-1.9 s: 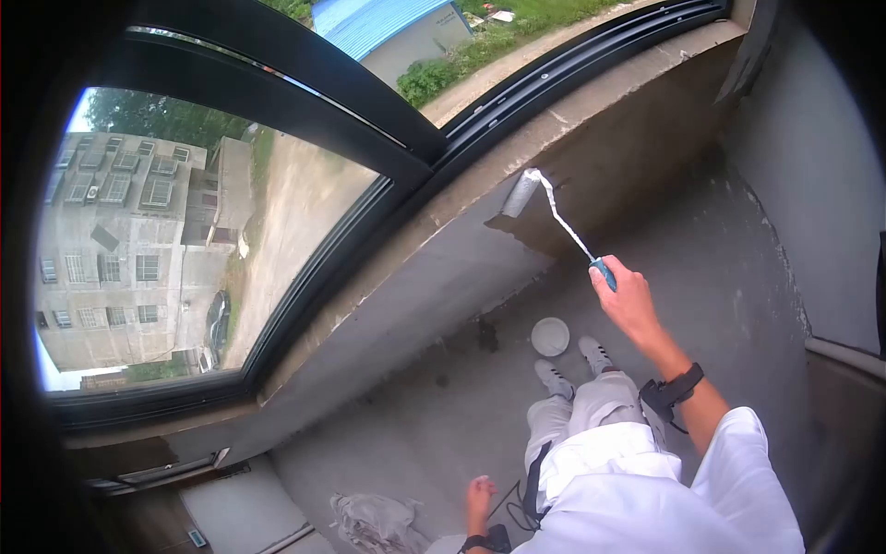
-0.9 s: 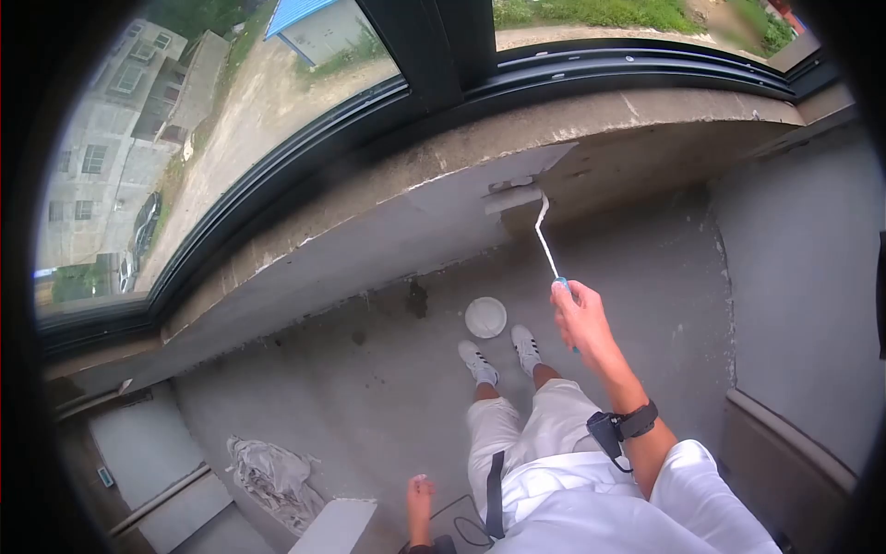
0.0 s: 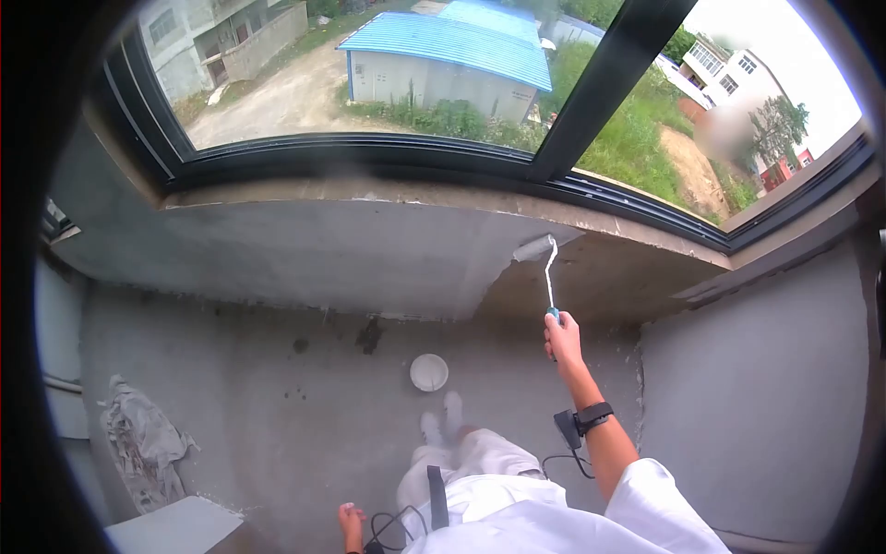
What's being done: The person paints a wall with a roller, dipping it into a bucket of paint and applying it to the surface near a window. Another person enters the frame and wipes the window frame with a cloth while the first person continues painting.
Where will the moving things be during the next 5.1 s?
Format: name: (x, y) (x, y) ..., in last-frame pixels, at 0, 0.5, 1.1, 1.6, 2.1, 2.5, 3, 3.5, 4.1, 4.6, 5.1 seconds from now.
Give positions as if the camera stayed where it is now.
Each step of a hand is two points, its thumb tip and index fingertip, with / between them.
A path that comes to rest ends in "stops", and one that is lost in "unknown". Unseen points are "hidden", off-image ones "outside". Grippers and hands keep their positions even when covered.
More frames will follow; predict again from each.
small paint roller with blue handle: (548, 273) (548, 278) (571, 274) (566, 283) (568, 279) (583, 279) (579, 281) (575, 282) (570, 281) (560, 290) (577, 270)
left hand: (351, 504)/(351, 501) (349, 513)/(349, 510) (357, 519)/(356, 520) (349, 490)/(346, 486) (381, 485)/(374, 479) (378, 472)/(369, 464) (378, 479)/(368, 471) (378, 476)/(367, 467) (385, 473)/(373, 466) (386, 491)/(375, 482) (396, 499)/(386, 495)
right hand: (549, 314)/(547, 325) (545, 313)/(543, 324) (572, 303)/(565, 322) (568, 307)/(564, 324) (575, 313)/(571, 326) (593, 317)/(593, 322) (587, 315)/(583, 317) (584, 314)/(580, 317) (582, 314)/(579, 317) (579, 327)/(577, 330) (596, 312)/(589, 314)

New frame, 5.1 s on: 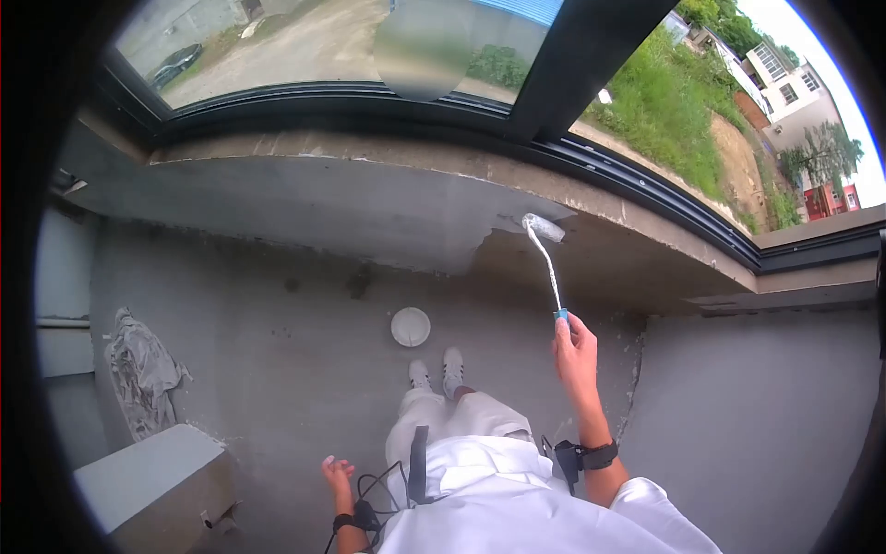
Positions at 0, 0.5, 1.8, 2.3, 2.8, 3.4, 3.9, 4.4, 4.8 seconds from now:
small paint roller with blue handle: (550, 263) (548, 254) (492, 267) (473, 254) (524, 257) (520, 263) (508, 265) (515, 263) (501, 259)
left hand: (335, 461)/(328, 454) (331, 454)/(329, 452) (310, 446)/(311, 444) (317, 475)/(317, 474) (303, 457)/(304, 456) (295, 468)/(296, 466) (285, 456)/(283, 454) (290, 467)/(290, 466) (295, 464)/(295, 463)
right hand: (559, 323)/(555, 321) (553, 315)/(559, 310) (502, 328)/(511, 312) (477, 293)/(483, 288) (521, 311)/(528, 300) (515, 308)/(517, 299) (510, 307)/(513, 298) (513, 307)/(520, 299) (502, 308)/(507, 300)

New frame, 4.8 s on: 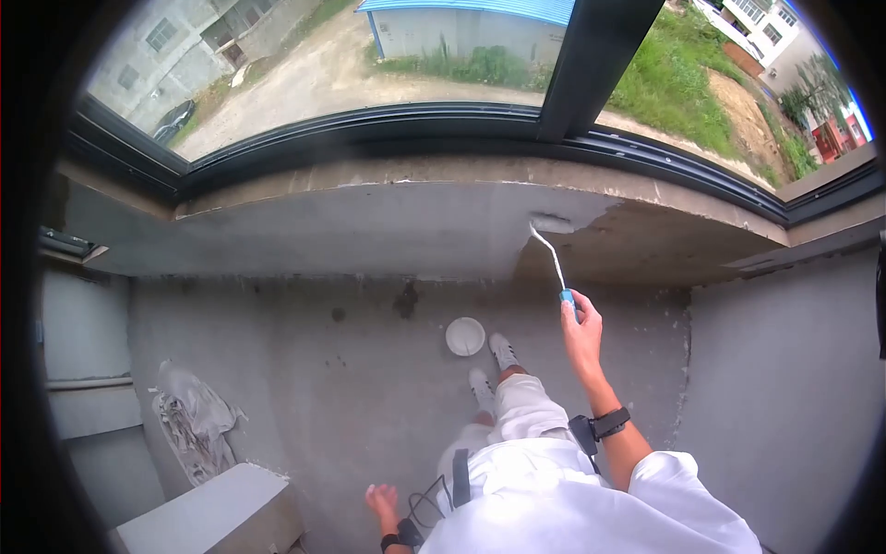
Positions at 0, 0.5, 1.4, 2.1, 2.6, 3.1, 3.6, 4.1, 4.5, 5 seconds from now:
small paint roller with blue handle: (555, 256) (508, 266) (489, 290) (484, 300) (506, 268) (458, 255) (450, 286) (477, 299) (480, 298) (477, 288)
left hand: (372, 486)/(370, 485) (379, 488)/(375, 487) (435, 465)/(436, 466) (432, 416)/(431, 413) (441, 427)/(438, 423) (440, 421)/(436, 417) (447, 433)/(444, 431) (446, 443)/(443, 443) (444, 440)/(442, 439) (435, 435)/(430, 432)
right hand: (564, 302)/(567, 294) (518, 286)/(525, 285) (492, 294)/(495, 296) (501, 303)/(498, 312) (535, 313)/(517, 339) (481, 278)/(466, 298) (460, 287)/(456, 294) (478, 303)/(477, 305) (484, 296)/(485, 303) (487, 288)/(485, 298)

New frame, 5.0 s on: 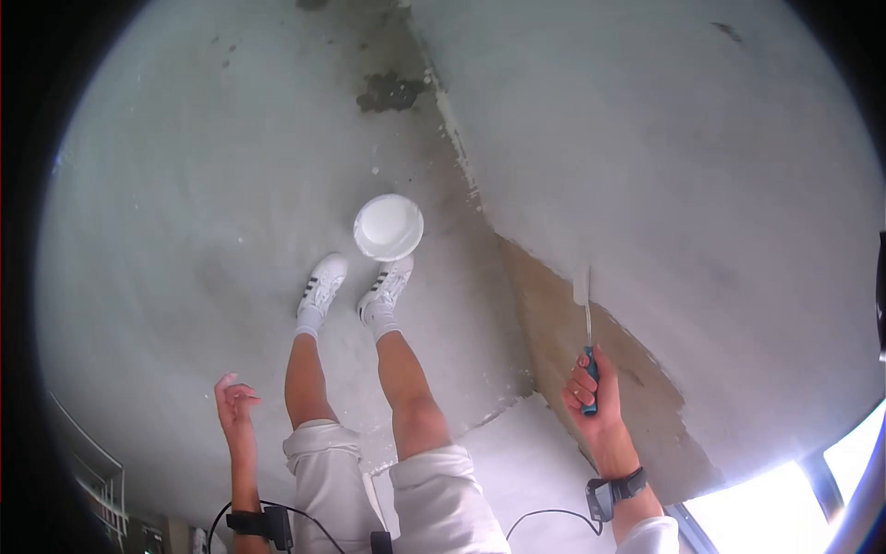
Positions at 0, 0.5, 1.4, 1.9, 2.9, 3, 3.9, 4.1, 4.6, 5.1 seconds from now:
small paint roller with blue handle: (588, 325) (742, 524) outside outside (564, 429) (566, 405) (617, 353) (635, 310) (694, 273) (643, 399)
left hand: (241, 395)/(234, 375) (177, 460)/(163, 435) outside outside (351, 381)/(348, 353) (351, 352)/(347, 326) (479, 145)/(493, 136) (425, 158)/(441, 135) (457, 159)/(477, 128) (385, 85)/(413, 63)
right hand: (598, 350)/(590, 366) (724, 541)/outside outside outside (537, 470)/(522, 474) (542, 446)/(526, 448) (615, 359)/(612, 350) (632, 341)/(625, 328) (695, 342)/(676, 328) (642, 410)/(631, 403)

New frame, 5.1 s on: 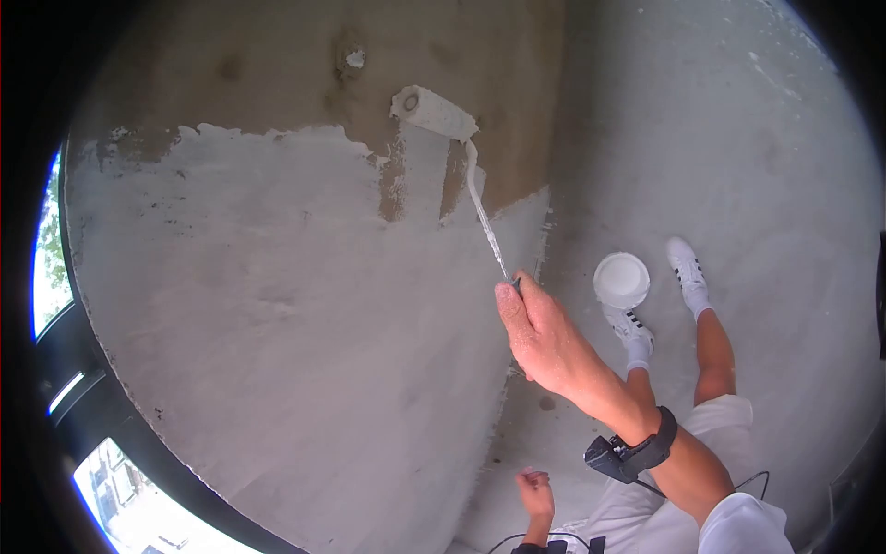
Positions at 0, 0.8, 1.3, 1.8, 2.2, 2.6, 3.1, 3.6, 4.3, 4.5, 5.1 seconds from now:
small paint roller with blue handle: (473, 191) (457, 301) (462, 310) (486, 297) (501, 277) (505, 289) (520, 251) (526, 237) (536, 200) (527, 254) (535, 221)
small white paint bucket: (622, 281) (622, 281) (622, 281) (622, 281) (622, 281) (622, 281) (622, 281) (617, 281) (622, 298) (602, 314) (580, 350)
left hand: (541, 476)/(531, 469) (547, 462)/(536, 455) (554, 458)/(538, 450) (559, 461)/(548, 455) (563, 453)/(552, 447) (564, 447)/(557, 441) (597, 361)/(594, 356) (635, 310)/(630, 301) (621, 343)/(616, 332) (606, 363)/(604, 349) (590, 400)/(586, 390)
right hand: (502, 304)/(519, 322) (502, 390)/(523, 396) (513, 388)/(530, 394) (524, 358)/(536, 370) (543, 328)/(550, 340) (543, 339)/(551, 353) (554, 303)/(563, 326) (571, 283)/(586, 306) (566, 247)/(575, 280) (567, 297)/(577, 320) (558, 269)/(567, 299)

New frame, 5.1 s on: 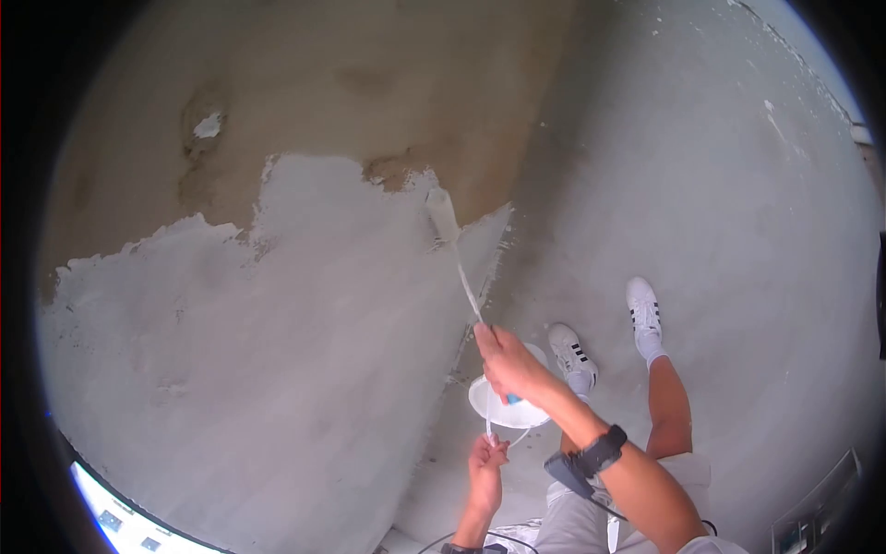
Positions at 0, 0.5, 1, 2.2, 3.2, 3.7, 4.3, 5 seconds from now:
small paint roller with blue handle: (462, 274) (475, 260) (491, 260) hidden hidden hidden outside hidden
small white paint bucket: (508, 392) (535, 391) (557, 382) outside hidden outside outside outside
left hand: (504, 453)/(500, 444) (524, 460)/(516, 447) (539, 465)/(523, 441) outside outside outside outside outside
right hand: (478, 333)/(484, 364) (483, 298)/(489, 331) (492, 287)/(496, 319) unknown

